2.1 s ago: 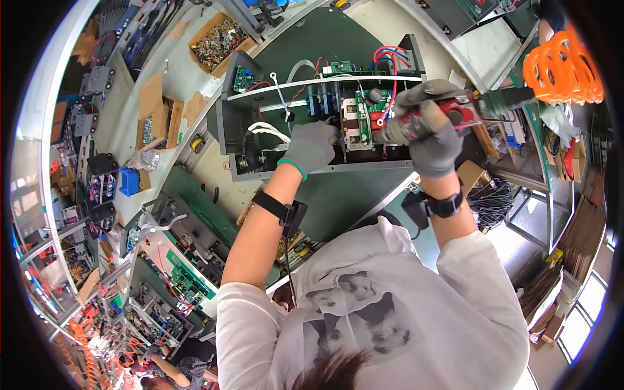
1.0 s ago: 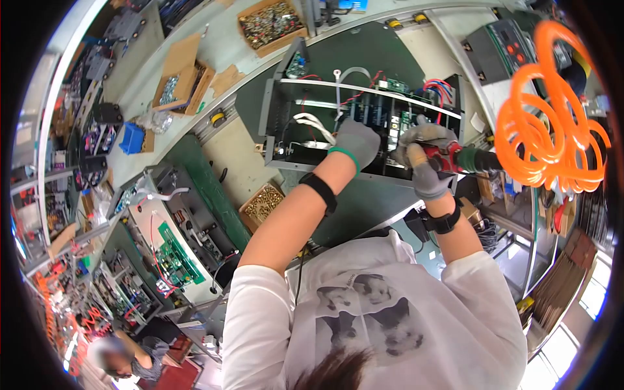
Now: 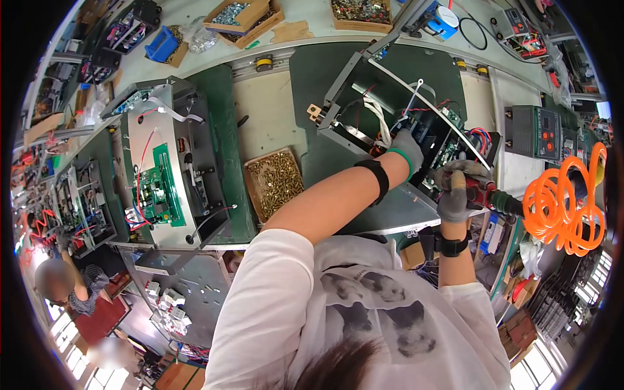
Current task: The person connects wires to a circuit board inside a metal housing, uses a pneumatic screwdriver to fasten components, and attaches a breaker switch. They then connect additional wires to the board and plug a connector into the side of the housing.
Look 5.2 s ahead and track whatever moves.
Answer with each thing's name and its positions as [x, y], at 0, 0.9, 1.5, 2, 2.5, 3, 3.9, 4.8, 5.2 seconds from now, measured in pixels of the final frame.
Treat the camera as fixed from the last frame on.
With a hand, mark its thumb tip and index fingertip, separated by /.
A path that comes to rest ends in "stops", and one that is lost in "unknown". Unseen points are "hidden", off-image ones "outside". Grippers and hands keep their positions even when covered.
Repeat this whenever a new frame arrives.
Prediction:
red pneumatic screwdriver: [470, 191] [510, 215] [508, 225] [509, 235] [510, 223] [504, 227] [491, 217] [490, 207] [490, 206]
white wire with ring terminal: [410, 100] [410, 100] [410, 100] [410, 100] [407, 101] [409, 127] [398, 141] [417, 143] hidden
left hand: [403, 165]/[404, 163] [406, 171]/[416, 174] [421, 176]/[422, 186] [433, 189]/[433, 198] [417, 130]/[408, 106] [415, 135]/[426, 132] [413, 143]/[395, 136] [438, 136]/[436, 137] [424, 142]/[418, 142]
right hand: [454, 170]/[466, 168] [517, 209]/[530, 196] [520, 221]/[530, 209] [521, 239]/[531, 221] [522, 223]/[527, 211] [514, 224]/[518, 215] [498, 209]/[495, 201] [496, 197]/[492, 189] [495, 197]/[491, 189]

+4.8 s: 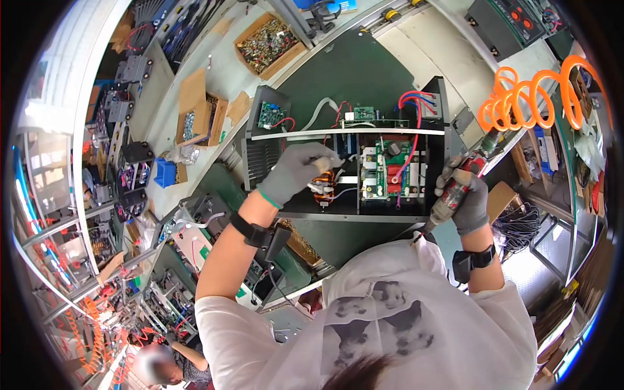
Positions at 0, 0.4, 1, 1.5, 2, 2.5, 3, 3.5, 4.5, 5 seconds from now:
red pneumatic screwdriver: [456, 189] [456, 188] [454, 190] [455, 194] [457, 193] [447, 140] [390, 115] [361, 127] [332, 155] [344, 164]
left hand: [332, 164]/[338, 161] [350, 159]/[348, 160] [341, 167]/[345, 163] [339, 166]/[344, 163] [342, 169]/[348, 165] [346, 164]/[349, 161] [345, 168]/[345, 163] [347, 162]/[343, 160] [344, 155]/[346, 142] [342, 161]/[343, 149]
right hand: [458, 174]/[454, 163] [456, 175]/[451, 164] [455, 178]/[450, 166] [459, 178]/[453, 166] [461, 179]/[455, 167] [447, 128]/[444, 105] [367, 118]/[368, 98] [335, 146]/[334, 130] [317, 175]/[311, 145] [320, 180]/[324, 161]

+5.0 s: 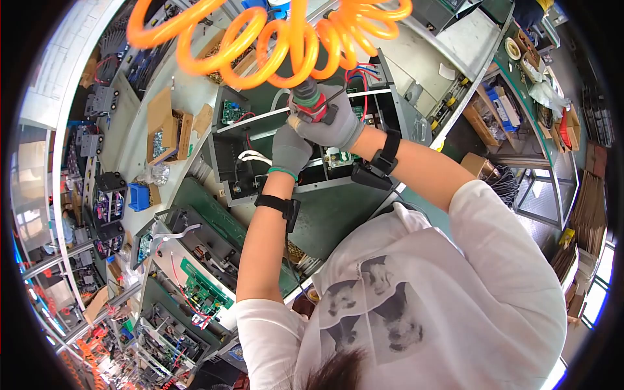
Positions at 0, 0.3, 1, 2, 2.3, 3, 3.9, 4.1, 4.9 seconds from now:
red pneumatic screwdriver: [310, 105] [310, 106] [317, 107] [417, 147] [420, 152] [422, 143] [415, 147] [393, 158] [392, 149]
left hand: [308, 132]/[307, 122] [306, 136]/[303, 131] [305, 140]/[301, 135] [302, 151]/[301, 142] [320, 159]/[310, 124] [319, 157]/[317, 130] [322, 136]/[314, 136] [387, 182]/[370, 182] [382, 182]/[368, 186]
right hand: [291, 124]/[292, 107] [295, 124]/[296, 112] [299, 125]/[297, 112] [409, 142]/[405, 131] [415, 139]/[412, 129] [414, 141]/[414, 131] [395, 151]/[399, 143] [377, 175]/[387, 152] [378, 162]/[379, 143]

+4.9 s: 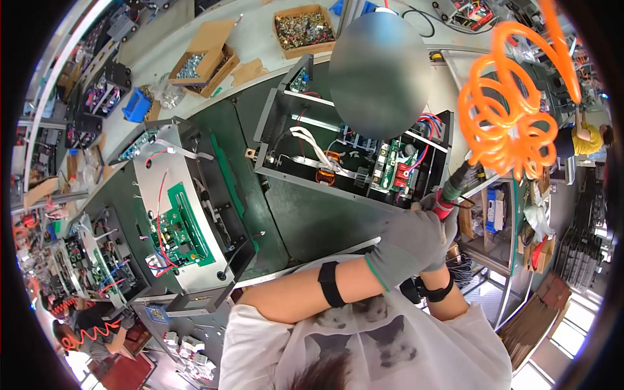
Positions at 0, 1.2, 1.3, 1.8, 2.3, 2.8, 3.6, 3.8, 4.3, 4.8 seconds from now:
red pneumatic screwdriver: [445, 203] [438, 140] [437, 138] [421, 145] [412, 136] [403, 134] [402, 131] [416, 133] [476, 205] [469, 234]
left hand: [432, 225]/[419, 223] [356, 167]/[362, 140] [357, 164]/[362, 140] [357, 165]/[361, 141] [358, 164]/[359, 142] [355, 160]/[357, 141] [355, 165]/[362, 144] [357, 169]/[362, 147] [356, 160]/[366, 147] [368, 193]/[376, 183]
right hand: [431, 208]/[434, 192] [438, 150]/[449, 139] [436, 148]/[447, 137] [413, 152]/[431, 139] [407, 153]/[421, 130] [396, 139]/[416, 123] [395, 134]/[413, 118] [410, 137]/[432, 116] [461, 197]/[483, 179] [452, 228]/[464, 220]

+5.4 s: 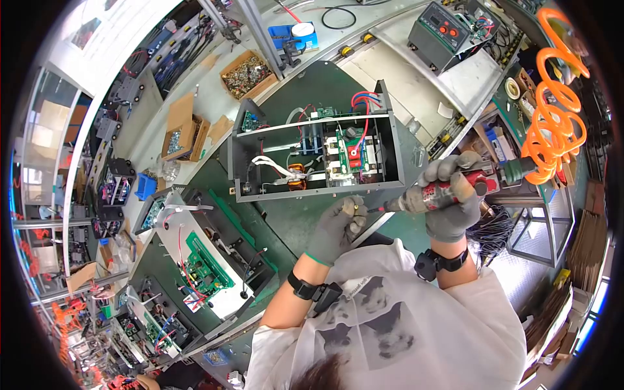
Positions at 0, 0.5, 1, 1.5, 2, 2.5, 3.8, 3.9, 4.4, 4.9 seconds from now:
red pneumatic screwdriver: [444, 193] [435, 199] [462, 184] [474, 192] [470, 188] [461, 179] [457, 182] [457, 183] [453, 167] [409, 114]
blue wire with ring terminal: [363, 136] [363, 136] [363, 136] [362, 149] [355, 129] [357, 125] [370, 116] [368, 115] [358, 120] [353, 119]
small brass screw: [357, 209] [360, 207] [385, 191] [407, 193] [408, 190] [400, 184] [398, 189] [400, 189] [395, 172] hidden
left hand: [347, 198]/[360, 204] [349, 198]/[363, 206] [347, 178]/[350, 180] [365, 170]/[353, 176] [345, 150]/[336, 160] [351, 138]/[342, 147] [363, 124]/[360, 123] [361, 120]/[361, 122] [351, 127]/[346, 131] [348, 126]/[349, 132]
right hand: [453, 181]/[459, 161] [446, 193]/[454, 170] [488, 171]/[489, 157] [487, 182]/[491, 169] [480, 178]/[486, 166] [470, 168]/[474, 157] [461, 170]/[468, 161] [461, 171]/[469, 161] [456, 155]/[463, 144] [407, 107]/[417, 96]

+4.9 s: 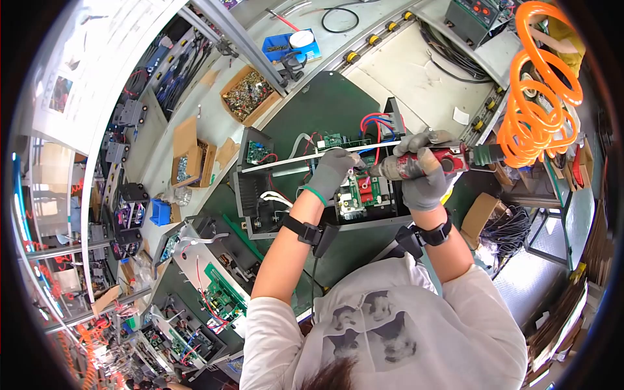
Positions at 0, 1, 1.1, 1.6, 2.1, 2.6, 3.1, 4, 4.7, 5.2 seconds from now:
red pneumatic screwdriver: [424, 163] [387, 163] [387, 167] [364, 175] [357, 178] [357, 180] [372, 199] [431, 239] [478, 215] [474, 199]
left hand: [358, 158]/[360, 163] [345, 169]/[339, 172] [348, 169]/[340, 170] [341, 182]/[341, 173] [338, 186]/[344, 175] [340, 182]/[347, 178] [331, 197]/[336, 187] [353, 219]/[367, 218] [368, 189]/[362, 180] [386, 172]/[387, 176]
right hand: [422, 154]/[434, 138] [362, 168]/[367, 150] [360, 172]/[364, 155] [342, 185]/[338, 169] [337, 189]/[333, 172] [335, 186]/[334, 172] [357, 195]/[362, 172] [445, 236]/[457, 204] [488, 208]/[497, 188] [477, 189]/[487, 174]

